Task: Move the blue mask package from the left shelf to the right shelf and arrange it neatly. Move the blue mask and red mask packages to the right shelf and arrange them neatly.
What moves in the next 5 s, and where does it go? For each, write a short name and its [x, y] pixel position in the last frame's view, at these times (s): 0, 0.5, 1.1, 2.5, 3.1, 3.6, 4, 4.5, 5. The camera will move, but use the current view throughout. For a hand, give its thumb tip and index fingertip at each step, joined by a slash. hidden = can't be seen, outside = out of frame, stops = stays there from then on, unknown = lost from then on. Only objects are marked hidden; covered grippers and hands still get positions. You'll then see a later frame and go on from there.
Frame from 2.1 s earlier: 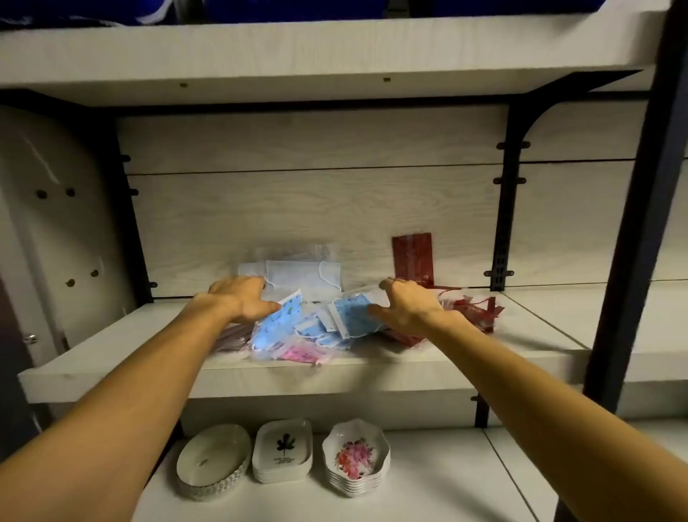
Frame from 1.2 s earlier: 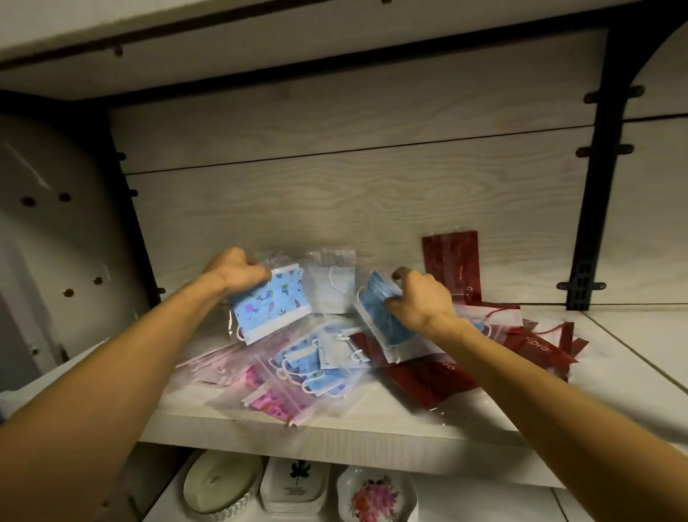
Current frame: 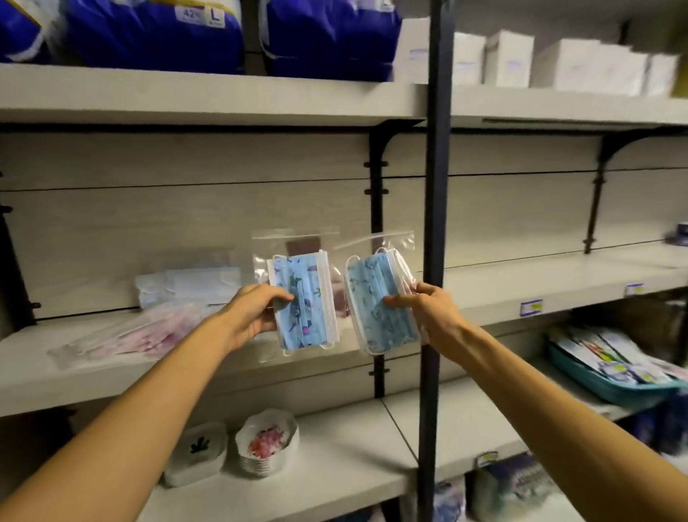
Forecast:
blue mask package with colorful print: [303, 301] [448, 303] [516, 285] [534, 278] [583, 273] [576, 269] stops
blue mask package with dark doodle print: [380, 301] [497, 302] [576, 283] [563, 274] [612, 266] [625, 264] stops
left hand: [292, 299]/[297, 291] [438, 298]/[439, 292] [502, 278]/[502, 274] [538, 272]/[517, 265] [585, 265]/[568, 266] [558, 258]/[538, 258] [525, 274]/[497, 263] [457, 321]/[431, 319] [324, 330]/[297, 319]
right hand: [386, 303]/[390, 290] [505, 295]/[500, 293] [583, 278]/[578, 274] [561, 266]/[554, 267] [608, 261]/[603, 262] [592, 248]/[584, 248] [540, 268]/[527, 257] [493, 321]/[473, 309] [374, 310]/[367, 300]

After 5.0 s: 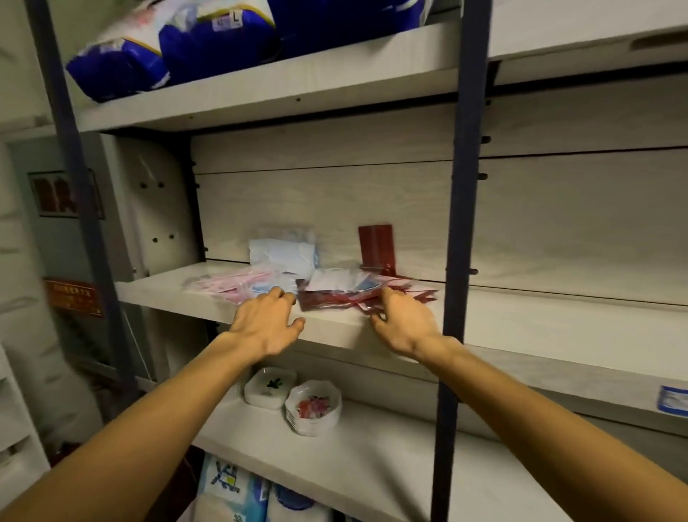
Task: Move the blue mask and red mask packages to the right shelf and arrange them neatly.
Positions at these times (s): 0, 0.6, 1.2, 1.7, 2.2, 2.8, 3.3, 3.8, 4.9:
blue mask package with colorful print: [333, 280] [333, 280] [324, 263] [318, 262] [317, 281] [291, 277] [326, 358] [657, 414] outside
dark red mask package: hidden [389, 282] [386, 258] [384, 252] [378, 256] [357, 264] [419, 350] outside outside
left hand: [304, 316]/[292, 299] [357, 280]/[337, 273] [332, 246]/[334, 259] [302, 250]/[308, 244] [303, 283]/[303, 280] [279, 283]/[290, 273] [320, 356]/[339, 342] [589, 394]/[602, 369] outside
right hand: [371, 313]/[378, 301] [378, 282]/[409, 285] [404, 269]/[410, 256] [394, 264]/[394, 262] [400, 254]/[392, 247] [378, 283]/[363, 267] [461, 389]/[450, 354] outside outside

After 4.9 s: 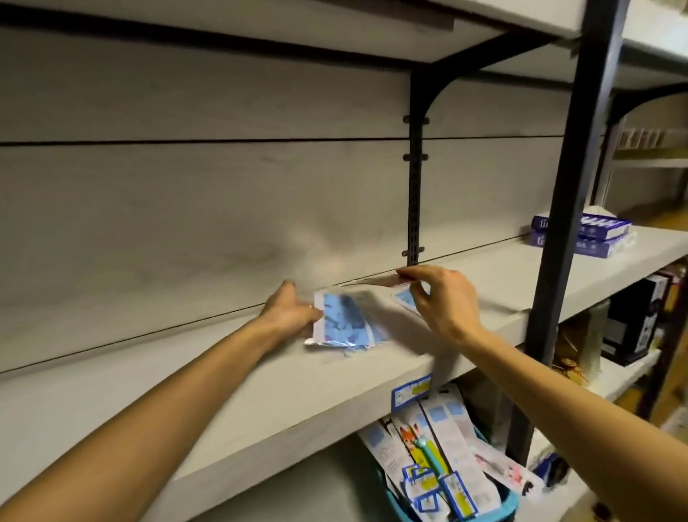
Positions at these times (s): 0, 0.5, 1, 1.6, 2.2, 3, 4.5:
blue mask package with colorful print: [376, 330] [376, 330] [376, 330] [309, 355] [214, 388] [131, 404] hidden
blue mask package with colorful print: [343, 320] [359, 320] [351, 325] [290, 346] [185, 406] [55, 427] [99, 416]
dark red mask package: [376, 281] [387, 279] [406, 301] [356, 320] [298, 346] [267, 357] [282, 363]
left hand: [321, 313]/[301, 297] [382, 325]/[360, 300] [359, 327]/[335, 304] [301, 350]/[277, 328] [197, 387]/[172, 347] [115, 398]/[72, 377] [153, 371]/[86, 354]
right hand: [414, 280]/[399, 266] [409, 281]/[395, 271] [392, 327]/[404, 330] [318, 349]/[333, 349] [287, 366]/[307, 359] [242, 380]/[268, 365] [234, 404]/[268, 382]

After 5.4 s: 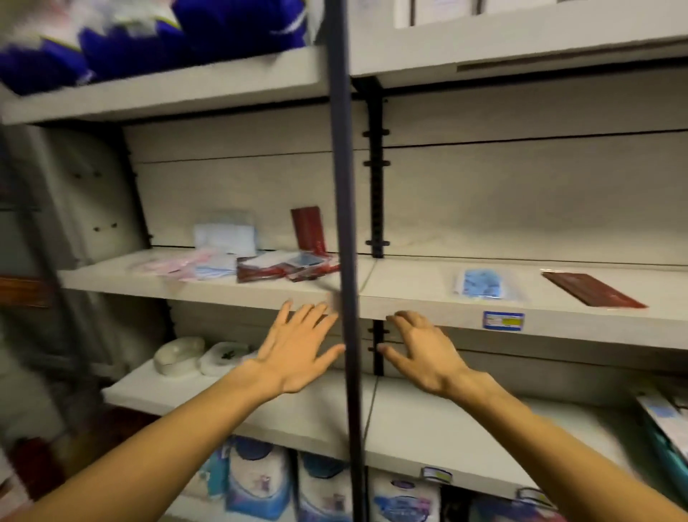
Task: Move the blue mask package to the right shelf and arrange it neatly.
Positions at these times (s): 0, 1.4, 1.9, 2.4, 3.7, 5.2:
blue mask package with dark doodle print: hidden [232, 259] [237, 258] [227, 236] [217, 236] [422, 309]
blue patterned mask package with white back: [271, 259] [271, 259] [276, 260] [292, 256] [269, 247] [510, 344]
left hand: [342, 345]/[335, 313] [238, 259]/[220, 266] [228, 258]/[225, 248] [204, 240]/[206, 232] [210, 248]/[208, 246] [409, 321]/[413, 312]
right hand: [381, 343]/[389, 314] [268, 261]/[286, 260] [269, 257]/[300, 262] [291, 258]/[308, 237] [277, 241]/[279, 232] [535, 353]/[523, 343]

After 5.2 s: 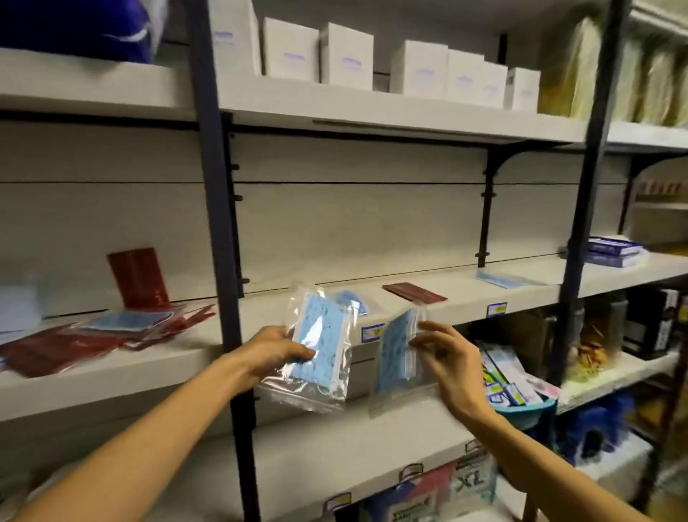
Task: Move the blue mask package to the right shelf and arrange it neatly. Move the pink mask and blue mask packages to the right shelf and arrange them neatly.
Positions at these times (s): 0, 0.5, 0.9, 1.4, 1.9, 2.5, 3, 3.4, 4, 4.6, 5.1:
blue mask package with dark doodle print: [320, 341] [302, 293] [295, 266] [350, 259] [460, 265] [497, 279] [499, 278] [499, 278] hidden hidden hidden
blue patterned mask package with white back: [398, 351] [360, 287] [340, 299] stops
left hand: [311, 356]/[311, 346] [301, 298]/[297, 295] [286, 270]/[288, 269] [341, 264]/[343, 266] [436, 267]/[429, 266] [468, 279]/[453, 275] [406, 281]/[385, 277] [355, 325]/[330, 307] [162, 405]/[122, 385] outside outside
right hand: [416, 352]/[408, 347] [384, 275]/[379, 272] [368, 303]/[356, 304] [386, 267]/[381, 271] [476, 272]/[472, 267] [511, 276]/[507, 270] [432, 278]/[426, 268] [383, 307]/[378, 290] [210, 402]/[202, 340] [28, 349]/[50, 334] outside

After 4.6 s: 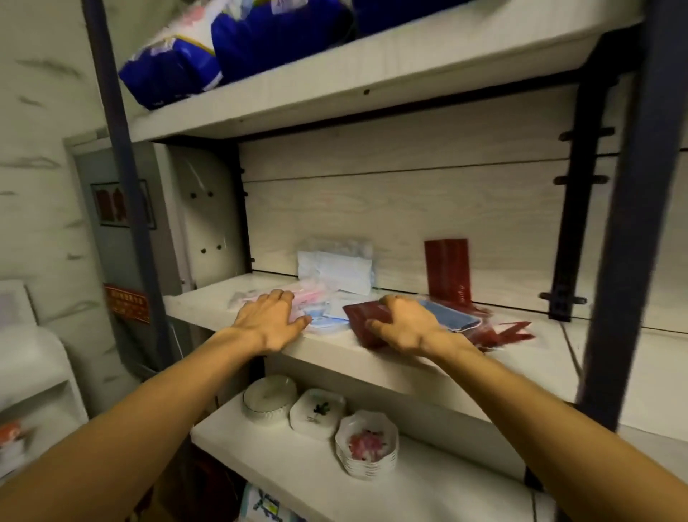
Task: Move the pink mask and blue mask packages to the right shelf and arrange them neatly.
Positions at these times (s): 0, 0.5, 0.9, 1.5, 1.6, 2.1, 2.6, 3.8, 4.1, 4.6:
pink patterned mask package: [296, 292] [296, 292] [278, 288] [267, 270] [269, 264] [272, 240] [358, 279] outside outside outside
blue mask package with cartoon doodles: [326, 316] [326, 316] [326, 316] [329, 311] [329, 308] [367, 269] [466, 321] outside outside outside
left hand: [309, 316]/[292, 295] [284, 299]/[274, 290] [282, 293]/[278, 286] [274, 263]/[275, 272] [272, 257]/[276, 263] [276, 233]/[277, 241] [358, 270]/[366, 271] outside outside outside
right hand: [370, 322]/[383, 311] [322, 302]/[341, 291] [303, 301]/[330, 305] [327, 290]/[329, 299] [328, 282]/[324, 290] [382, 241]/[373, 240] [508, 268]/[495, 275] unknown

